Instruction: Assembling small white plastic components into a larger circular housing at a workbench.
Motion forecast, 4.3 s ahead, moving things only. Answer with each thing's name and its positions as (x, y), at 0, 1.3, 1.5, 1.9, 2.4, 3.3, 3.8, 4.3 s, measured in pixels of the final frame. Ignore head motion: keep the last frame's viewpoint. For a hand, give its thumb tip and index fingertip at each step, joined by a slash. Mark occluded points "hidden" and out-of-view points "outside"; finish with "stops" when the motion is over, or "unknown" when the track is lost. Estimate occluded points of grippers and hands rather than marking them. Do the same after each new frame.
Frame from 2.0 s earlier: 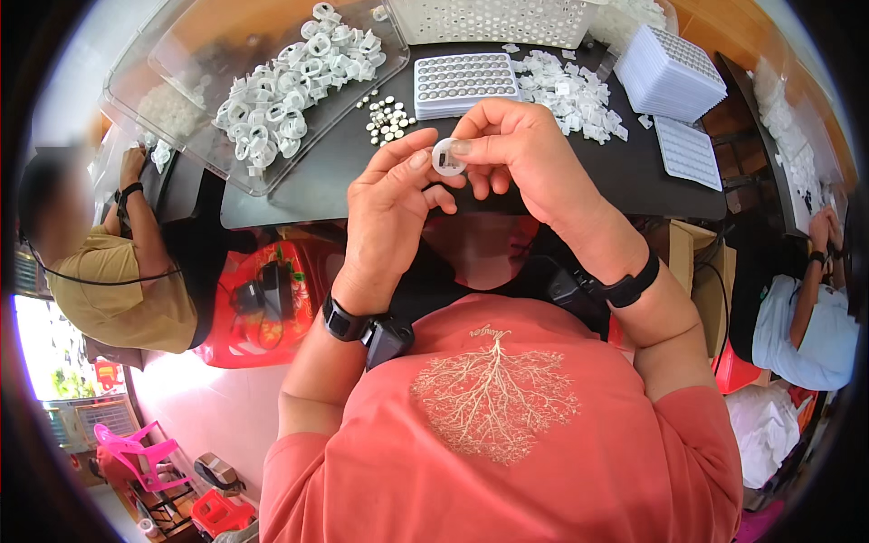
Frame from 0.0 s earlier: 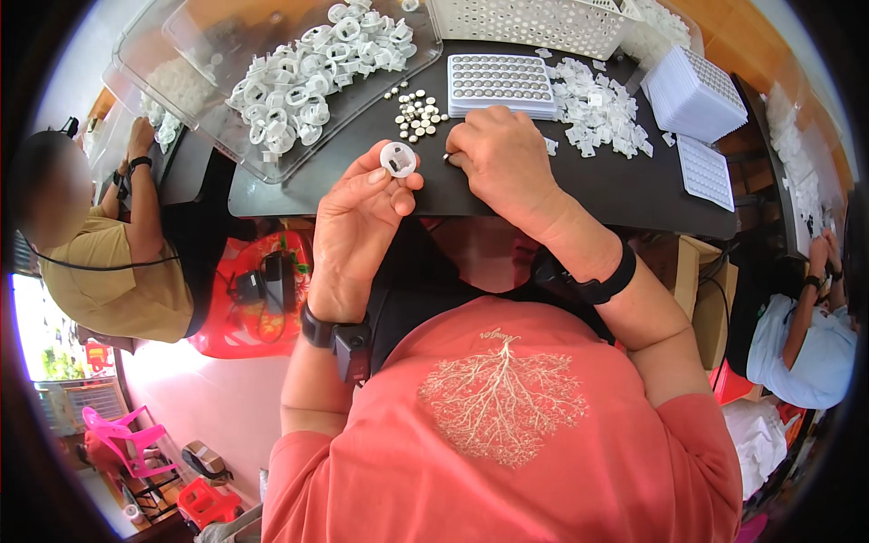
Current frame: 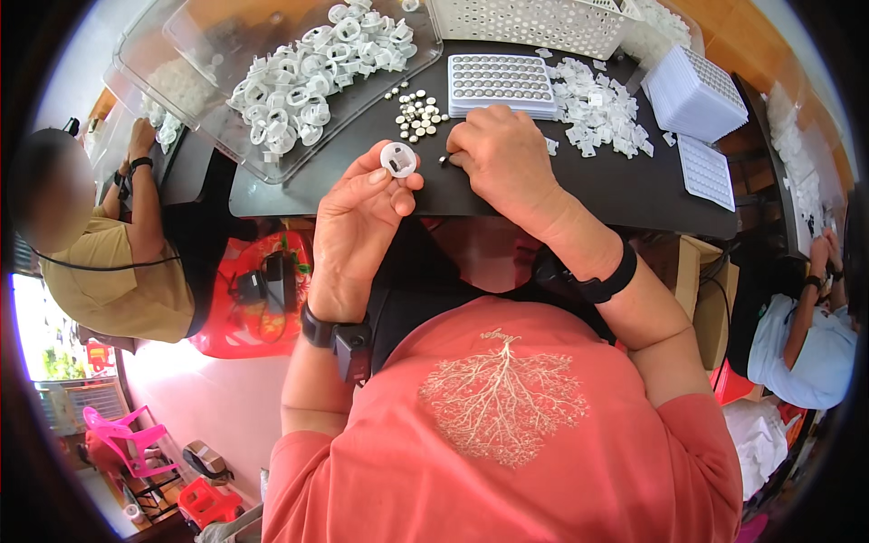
white round plastic housing: (398, 159) (380, 134) (379, 131) (382, 124) (388, 122) (421, 115) (442, 138) (450, 150)
silver button cell battery: (443, 159) hidden hidden hidden hidden hidden (461, 147) (459, 141)
left hand: (375, 172)/(388, 147) (367, 143)/(371, 123) (366, 139)/(369, 122) (368, 131)/(371, 116) (374, 128)/(377, 114) (396, 113)/(417, 110) (417, 133)/(434, 121) (427, 146)/(449, 130)
right hand: (460, 155)/(459, 152) (430, 166)/(428, 160) (433, 167)/(428, 160) (440, 158)/(433, 154) (446, 147)/(440, 141) (428, 201)/(427, 196) (466, 159)/(469, 148) (474, 147)/(467, 139)

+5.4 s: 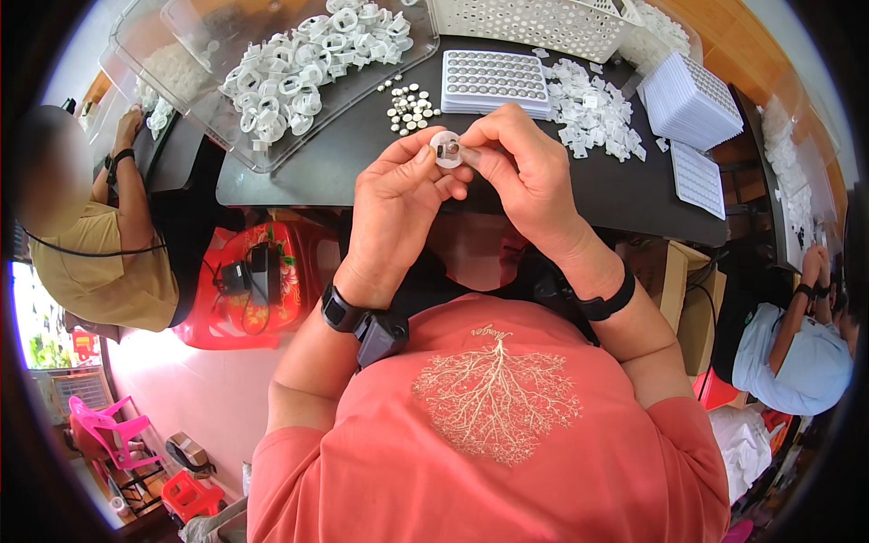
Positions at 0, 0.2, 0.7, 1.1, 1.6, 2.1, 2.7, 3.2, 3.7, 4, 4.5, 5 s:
white round plastic housing: (447, 149) (445, 149) (445, 150) (447, 150) (447, 150) (442, 155) (355, 154) (361, 157) (412, 151) (421, 156) stops
silver button cell battery: (454, 147) (451, 149) (451, 149) (451, 149) (452, 148) (407, 151) (359, 156) (365, 159) (416, 155) (425, 159) hidden hidden
silver button cell battery: hidden hidden hidden hidden hidden hidden (409, 125) hidden hidden hidden (428, 156) (425, 158)
left hand: (424, 144)/(446, 132) (424, 145)/(446, 132) (423, 146)/(444, 133) (424, 148)/(445, 135) (425, 148)/(445, 137) (424, 149)/(443, 137) (330, 155)/(358, 143) (333, 155)/(360, 142) (384, 147)/(408, 138) (394, 150)/(419, 140) (399, 148)/(419, 140) (403, 149)/(422, 142)
right hand: (478, 147)/(473, 142) (473, 151)/(469, 144) (472, 170)/(465, 153) (473, 176)/(465, 154) (474, 176)/(464, 156) (463, 155)/(463, 153) (422, 128)/(417, 125) (433, 174)/(439, 163) (466, 213)/(474, 207) (459, 175)/(468, 172) (444, 163)/(443, 157) (436, 160)/(436, 160)

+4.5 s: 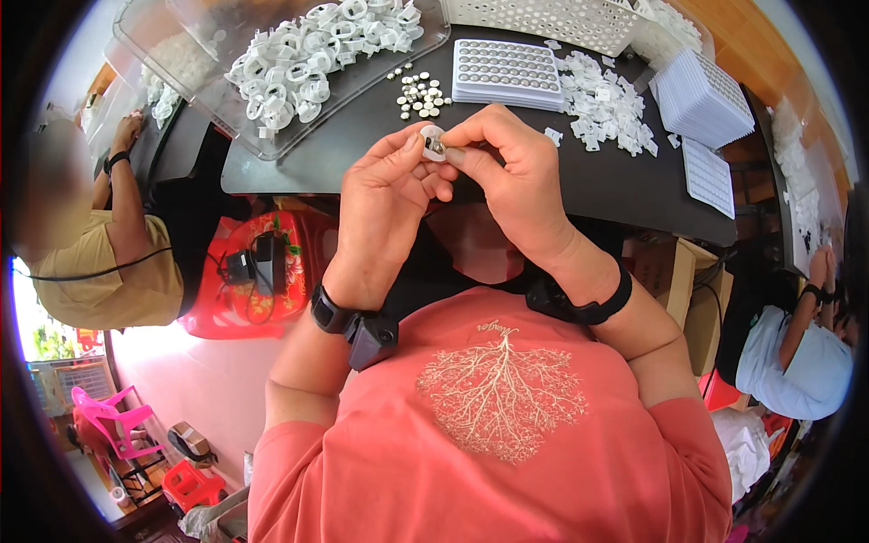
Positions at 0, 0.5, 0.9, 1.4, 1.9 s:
right hand: (456, 151)/(455, 146) (448, 148)/(448, 148) (442, 140)/(445, 145) (443, 137)/(445, 141) (453, 130)/(458, 139)

